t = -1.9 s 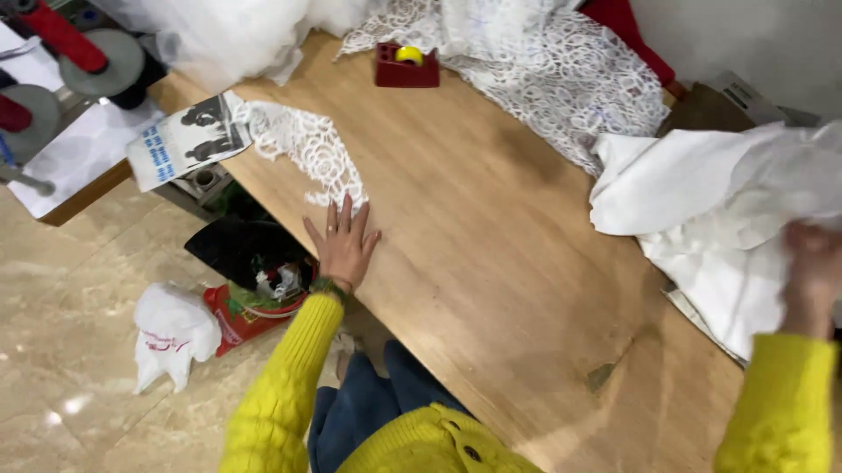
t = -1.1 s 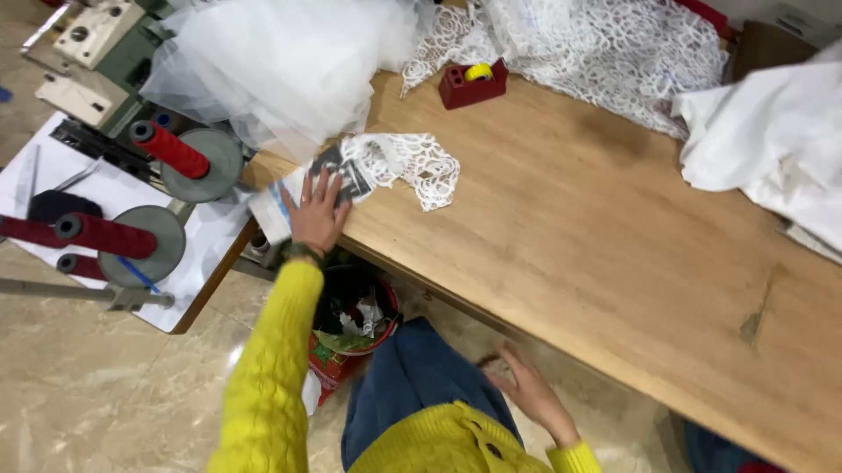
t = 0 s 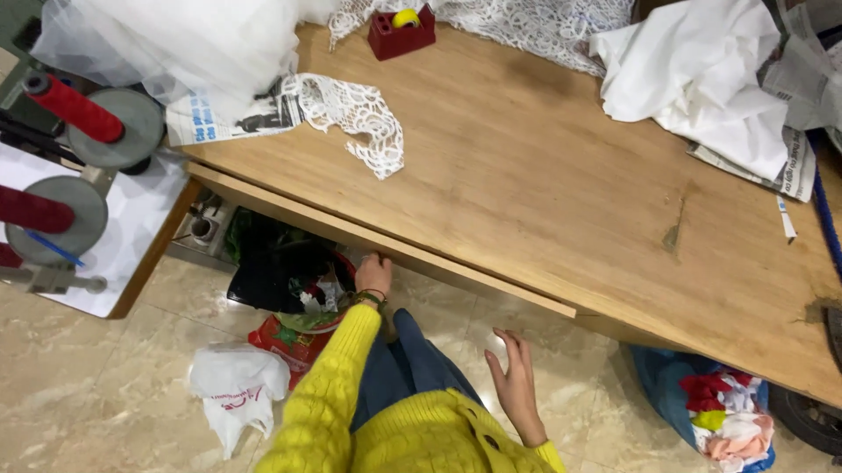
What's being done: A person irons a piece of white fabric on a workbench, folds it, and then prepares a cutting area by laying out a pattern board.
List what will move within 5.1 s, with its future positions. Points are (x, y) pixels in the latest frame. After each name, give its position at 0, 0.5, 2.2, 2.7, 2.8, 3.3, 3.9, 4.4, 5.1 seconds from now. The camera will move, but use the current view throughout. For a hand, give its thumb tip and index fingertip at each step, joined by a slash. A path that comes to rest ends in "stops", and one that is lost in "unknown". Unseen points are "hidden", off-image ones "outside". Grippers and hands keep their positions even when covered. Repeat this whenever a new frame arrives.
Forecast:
wooden drawer: (375, 246) (351, 288) (355, 293) (362, 272) (364, 270) (356, 244) (390, 251) stops
brown pressing mat with red stripe: hidden (473, 295) (765, 281) (577, 221) (576, 221) (582, 222) (683, 243) (629, 235) (612, 223)
left hand: (384, 259)/(381, 270) (363, 317)/(354, 318) (360, 333)/(354, 335) (371, 298)/(362, 306) (372, 294)/(364, 303) (380, 271)/(370, 282) (500, 222)/(476, 196) (456, 195)/(447, 189) (560, 213)/(539, 182)
right hand: (491, 353)/(496, 332) (497, 351)/(498, 329) (768, 181)/(784, 161) (511, 221)/(506, 195) (521, 232)/(520, 206) (504, 267)/(505, 246) outside (787, 337)/outside (719, 247)/(732, 227)

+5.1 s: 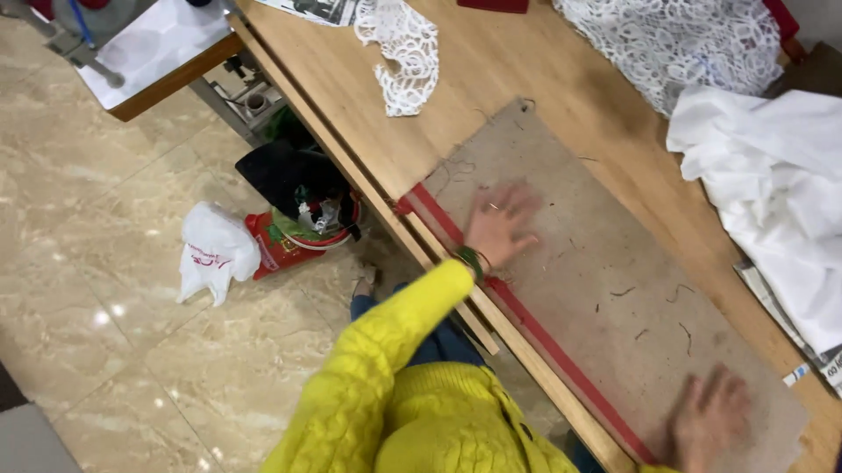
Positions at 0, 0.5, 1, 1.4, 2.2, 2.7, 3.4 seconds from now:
white fabric piece: (776, 197) (776, 197) (776, 197) (776, 197) (776, 197) (823, 200) (700, 219)
left hand: (541, 240)/(541, 199) (573, 263)/(585, 226) (585, 245)/(600, 209) (602, 217)/(610, 184) (602, 232)/(605, 193) (611, 207)/(605, 195) (601, 292)/(611, 293)
right hand: (695, 373)/(726, 364) (628, 325)/(653, 310) (675, 342)/(708, 340) (701, 321)/(732, 317) (757, 235)/(825, 225) (709, 314)/(703, 292) (662, 326)/(638, 299)

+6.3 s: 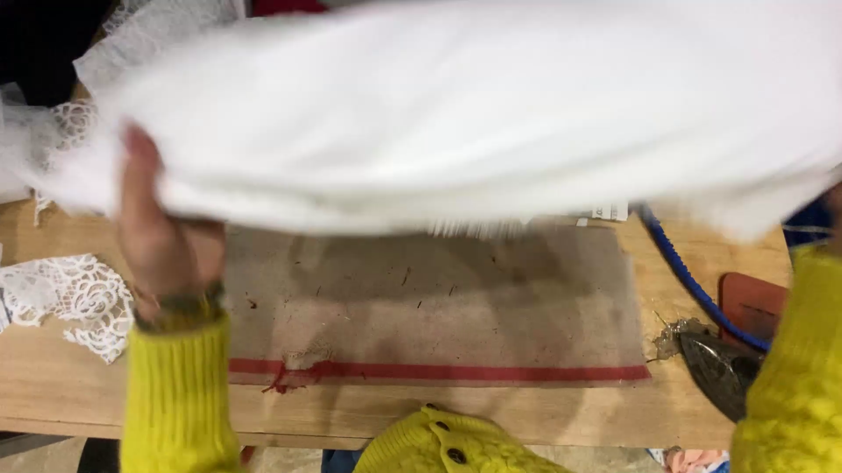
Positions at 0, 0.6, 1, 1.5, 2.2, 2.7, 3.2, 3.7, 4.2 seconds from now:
white fabric piece: (447, 112) (423, 219) (420, 219) (436, 227) (457, 226) (492, 239) (496, 228) (494, 263) (508, 271)
left hand: (147, 141)/(153, 105) (259, 290)/(253, 293) (262, 278)/(246, 278) (300, 295)/(276, 293) (337, 280)/(300, 268) (521, 385)/(527, 358) (439, 231)/(421, 225) (544, 381)/(540, 373) (481, 250)/(498, 223)
right hand: (715, 123)/(746, 93) (587, 272)/(601, 262) (578, 262)/(589, 265) (577, 262)/(595, 245) (461, 271)/(464, 251) (580, 294)/(585, 278) (490, 244)/(498, 220) (514, 248)/(529, 219) (584, 329)/(590, 308)

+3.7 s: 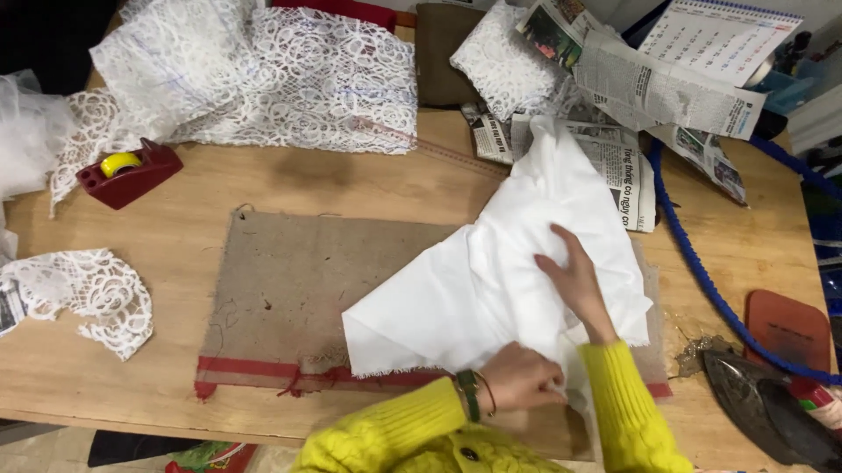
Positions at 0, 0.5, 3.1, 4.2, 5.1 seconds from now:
white fabric piece: (513, 269) (524, 279) (469, 130) (447, 221) (596, 302)
left hand: (560, 392)/(556, 383) (500, 255)/(519, 228) (148, 132)/(128, 97) (342, 355)/(341, 327) (598, 405)/(601, 358)
right hand: (536, 256)/(552, 226) (603, 341)/(610, 319) outside/(824, 249) (599, 344)/(604, 324) outside

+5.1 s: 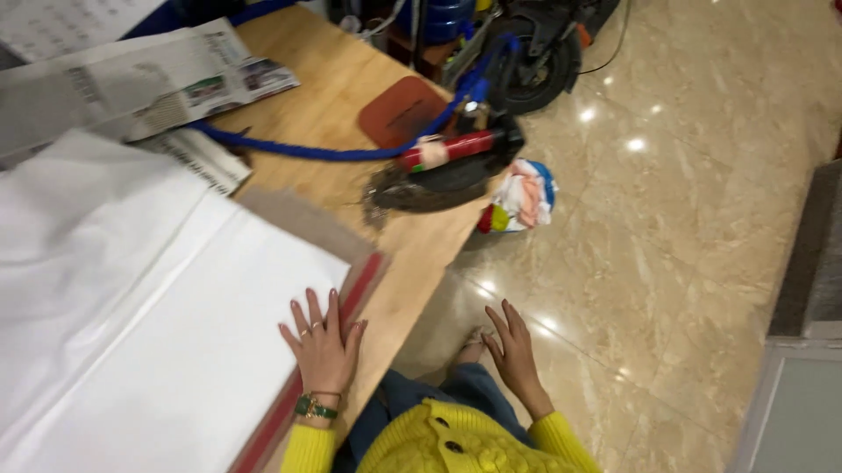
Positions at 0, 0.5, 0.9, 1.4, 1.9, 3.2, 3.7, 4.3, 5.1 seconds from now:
steam iron with red handle: (445, 171) (445, 171) (445, 171) (445, 171) (445, 171) (445, 171) (445, 171) (414, 171) (230, 327)
left hand: (360, 324)/(329, 293) (399, 282)/(360, 267) (382, 293)/(348, 273) (384, 294)/(358, 301) (533, 246)/(527, 242) (526, 373)/(529, 375) (445, 401)/(428, 404) (316, 368)/(275, 382) (311, 367)/(276, 383)
right hand: (484, 335)/(488, 308) (604, 284)/(602, 271) (586, 211)/(580, 202) (568, 167)/(558, 159) (608, 155)/(596, 152) (533, 246)/(510, 237) (441, 173)/(418, 148) (409, 168)/(377, 140) (190, 360)/(194, 318)

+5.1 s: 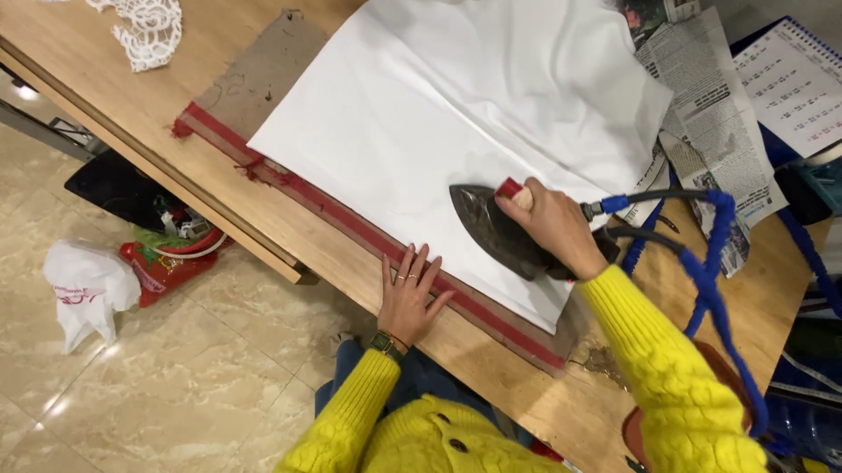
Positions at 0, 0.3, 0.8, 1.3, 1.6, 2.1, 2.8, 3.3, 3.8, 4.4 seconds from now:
wooden drawer: (151, 177) (151, 177) (151, 177) (151, 177) (151, 177) (151, 177) (151, 177) (151, 177) (151, 177) (174, 170)
steam iron with red handle: (516, 234) (515, 248) (518, 270) (521, 265) (532, 239) (516, 270) (438, 226) (405, 188) (393, 187) (394, 181)
left hand: (455, 293)/(441, 259) (449, 289)/(433, 259) (431, 283)/(427, 274) (427, 283)/(425, 279) (426, 283)/(425, 280) (427, 284)/(424, 281) (434, 290)/(432, 288) (431, 285)/(429, 283) (430, 294)/(428, 292) (280, 293)/(274, 232)
right hand: (495, 206)/(523, 204) (494, 231)/(522, 226) (509, 264)/(531, 247) (509, 254)/(535, 234) (514, 217)/(542, 204) (502, 263)/(524, 241) (411, 205)/(441, 196) (370, 155)/(402, 148) (361, 154)/(399, 144) (372, 151)/(412, 147)

